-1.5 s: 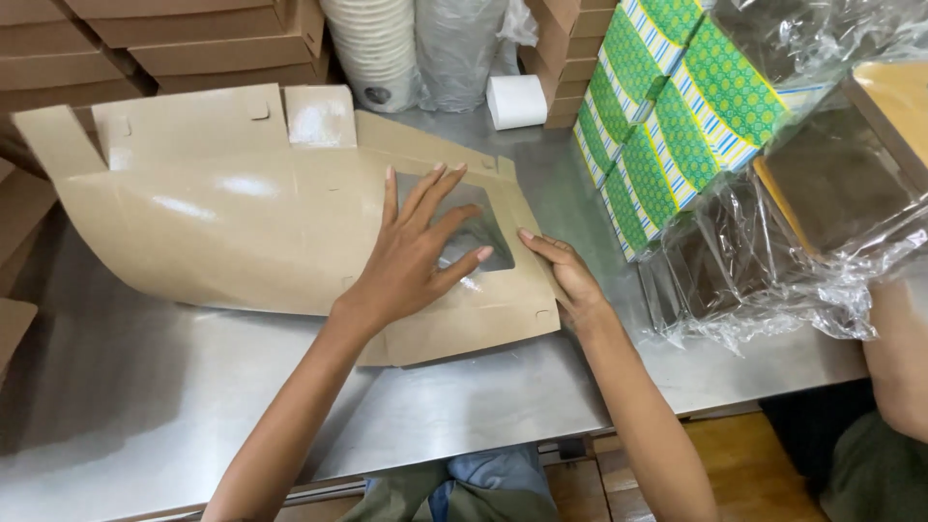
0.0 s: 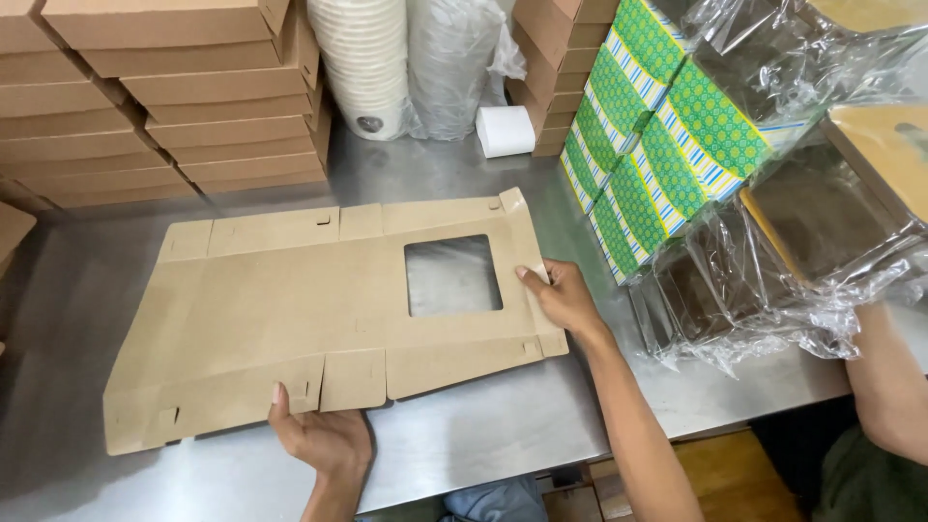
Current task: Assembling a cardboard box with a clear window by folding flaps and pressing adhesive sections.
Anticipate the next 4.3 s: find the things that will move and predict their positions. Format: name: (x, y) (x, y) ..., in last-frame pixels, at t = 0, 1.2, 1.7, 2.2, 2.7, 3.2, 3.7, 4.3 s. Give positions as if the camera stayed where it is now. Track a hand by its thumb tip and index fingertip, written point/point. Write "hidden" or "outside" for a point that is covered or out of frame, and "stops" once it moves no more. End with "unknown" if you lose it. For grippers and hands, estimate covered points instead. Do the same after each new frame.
flat brown cardboard box blank with clear window: (336, 312) (322, 304) (301, 303) stops
left hand: (279, 387)/(286, 346) (502, 458)/(513, 404) (499, 371)/(496, 338) (497, 332)/(494, 316) (500, 334)/(502, 324) (495, 327)/(501, 323) stops
right hand: (520, 271)/(513, 278) (501, 278)/(503, 290) (492, 272)/(505, 275) (507, 281)/(510, 250) (512, 323)/(504, 255) (495, 334)/(502, 251) (496, 338)/(502, 254) (510, 337)/(504, 257)

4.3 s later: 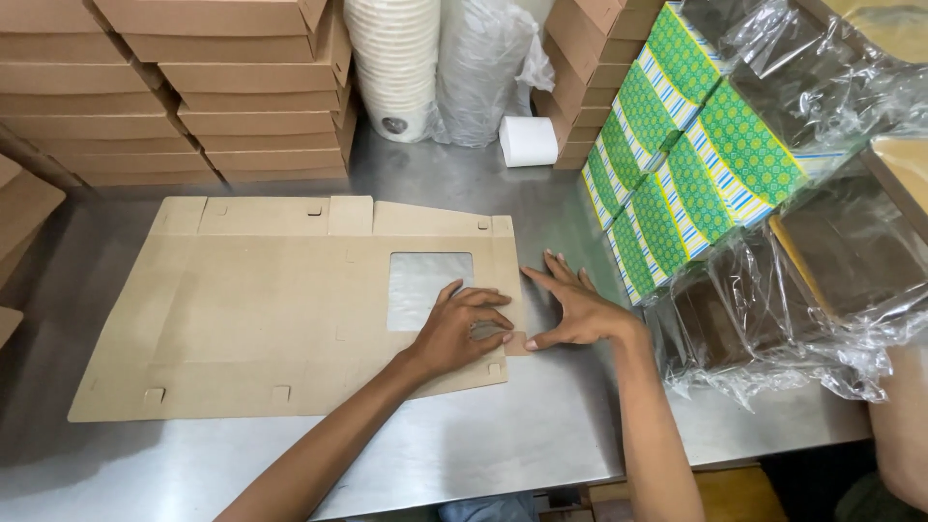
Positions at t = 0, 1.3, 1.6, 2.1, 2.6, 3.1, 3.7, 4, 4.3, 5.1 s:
flat brown cardboard box blank with clear window: (310, 302) (290, 331) stops
left hand: (505, 340)/(511, 331) (508, 397)/(490, 321) (508, 404)/(491, 299) (508, 401)/(504, 301) stops
right hand: (521, 350)/(521, 269) (494, 290)/(504, 247) (500, 281)/(501, 263) (504, 282)/(498, 279) (502, 282)/(507, 248) (490, 276)/(507, 239) (499, 274)/(514, 240) (495, 272)/(514, 239) (509, 275)/(520, 242) (510, 280)/(523, 250)

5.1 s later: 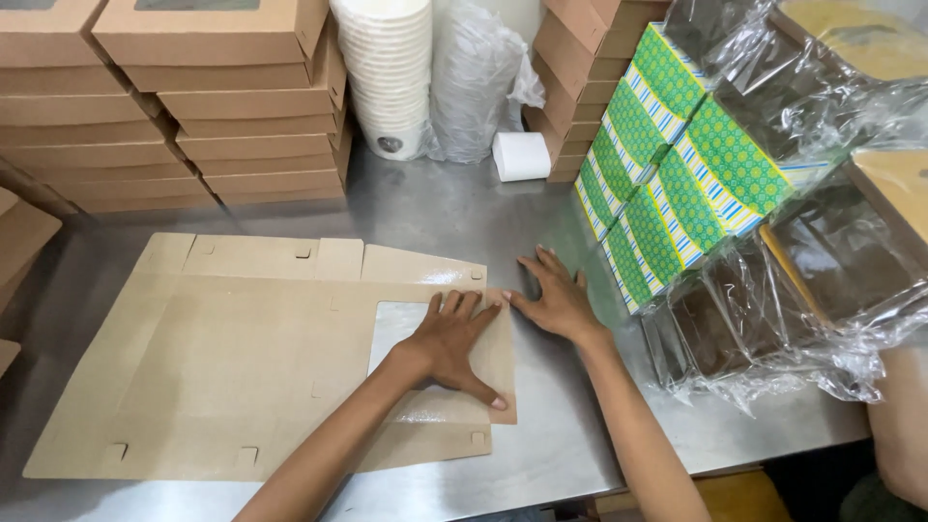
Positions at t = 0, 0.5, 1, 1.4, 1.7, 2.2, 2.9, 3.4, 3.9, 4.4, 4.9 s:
left hand: (506, 413)/(497, 309) (487, 289)/(503, 282) (476, 275)/(487, 269) (468, 294)/(485, 275) (485, 339)/(480, 309) (488, 402)/(477, 303) stops
right hand: (507, 291)/(518, 261) (507, 426)/(513, 411) (486, 442)/(464, 428) (480, 426)/(462, 419) (480, 415)/(471, 410) (481, 418)/(492, 362) (461, 417)/(494, 339) (492, 420)/(524, 336) (468, 418)/(497, 333) (497, 421)/(525, 335) (487, 413)/(509, 332)

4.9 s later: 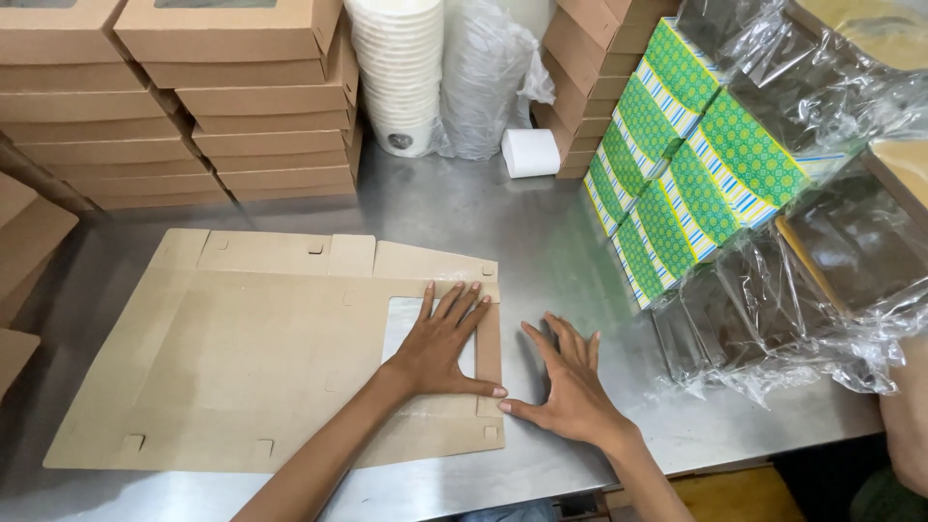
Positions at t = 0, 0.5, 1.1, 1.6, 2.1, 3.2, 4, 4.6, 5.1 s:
left hand: (504, 399)/(489, 297) (504, 397)/(489, 297) (509, 398)/(493, 301) (513, 396)/(494, 299) (513, 397)/(494, 301) (510, 397)/(493, 302) (510, 398)/(493, 302) (508, 372)/(492, 303) (502, 268)/(488, 274)
right hand: (500, 405)/(522, 324) (488, 405)/(517, 326) (509, 370)/(517, 303) (486, 288)/(506, 245) (476, 283)/(504, 242) (496, 282)/(513, 246) (500, 281)/(516, 246) (505, 290)/(519, 258) (499, 440)/(488, 407)

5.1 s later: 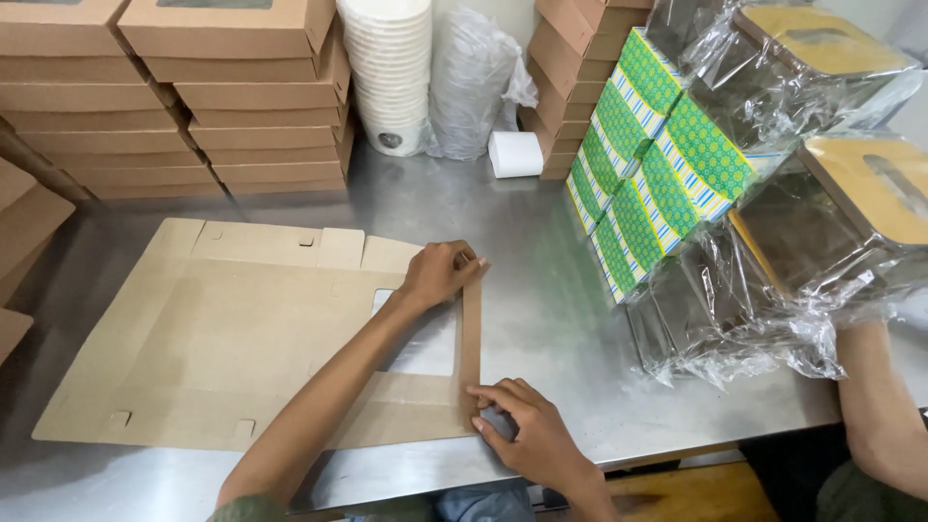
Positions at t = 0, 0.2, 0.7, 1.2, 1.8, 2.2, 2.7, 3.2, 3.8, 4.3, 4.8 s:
flat brown cardboard box blank with clear window: (281, 329) (281, 330) (289, 340) (299, 344) (303, 339) (301, 340) (293, 346) (337, 351) stops
left hand: (485, 262)/(472, 268) (470, 258)/(469, 254) (481, 272)/(487, 257) (498, 290)/(504, 260) (482, 297)/(513, 278) (498, 297)/(510, 284) (489, 274)/(502, 257) (473, 444)/(483, 395) (465, 373)/(455, 340) (461, 363)/(447, 346) (461, 366)/(446, 346)
right hand: (475, 421)/(465, 390) (492, 425)/(450, 419) (506, 429)/(501, 424) (524, 421)/(514, 411) (523, 401)/(522, 408) (516, 404)/(514, 408) (506, 409)/(505, 410) (560, 410)/(555, 408) (537, 406)/(537, 398) (417, 420)/(416, 404) (481, 402)/(481, 393)

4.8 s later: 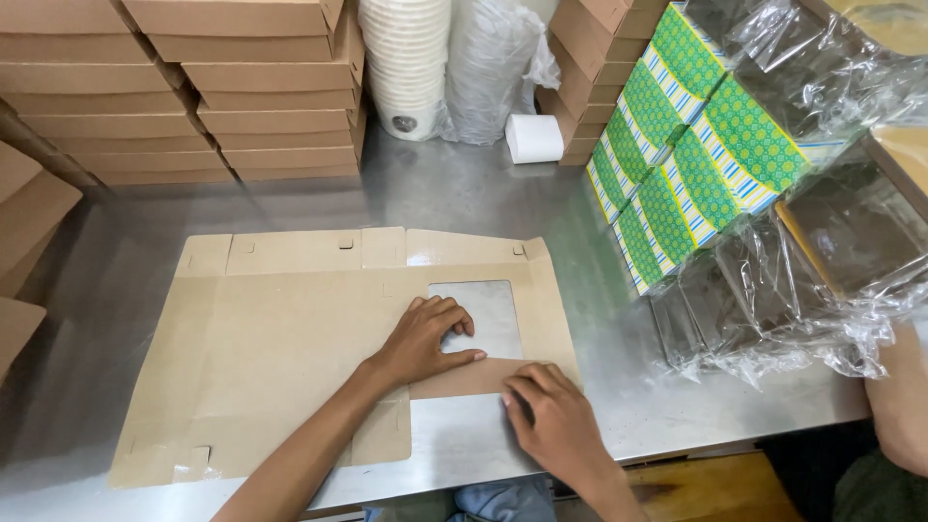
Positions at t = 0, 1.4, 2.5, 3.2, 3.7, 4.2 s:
left hand: (484, 359)/(468, 338) (483, 358)/(467, 337) (483, 357)/(468, 338) (486, 307)/(478, 259) (490, 305)/(487, 243) (497, 335)/(490, 298)
right hand: (506, 396)/(505, 386) (496, 399)/(492, 390) (443, 408)/(440, 393) (525, 349)/(539, 361) (536, 266)/(531, 265) (546, 273)/(544, 279)

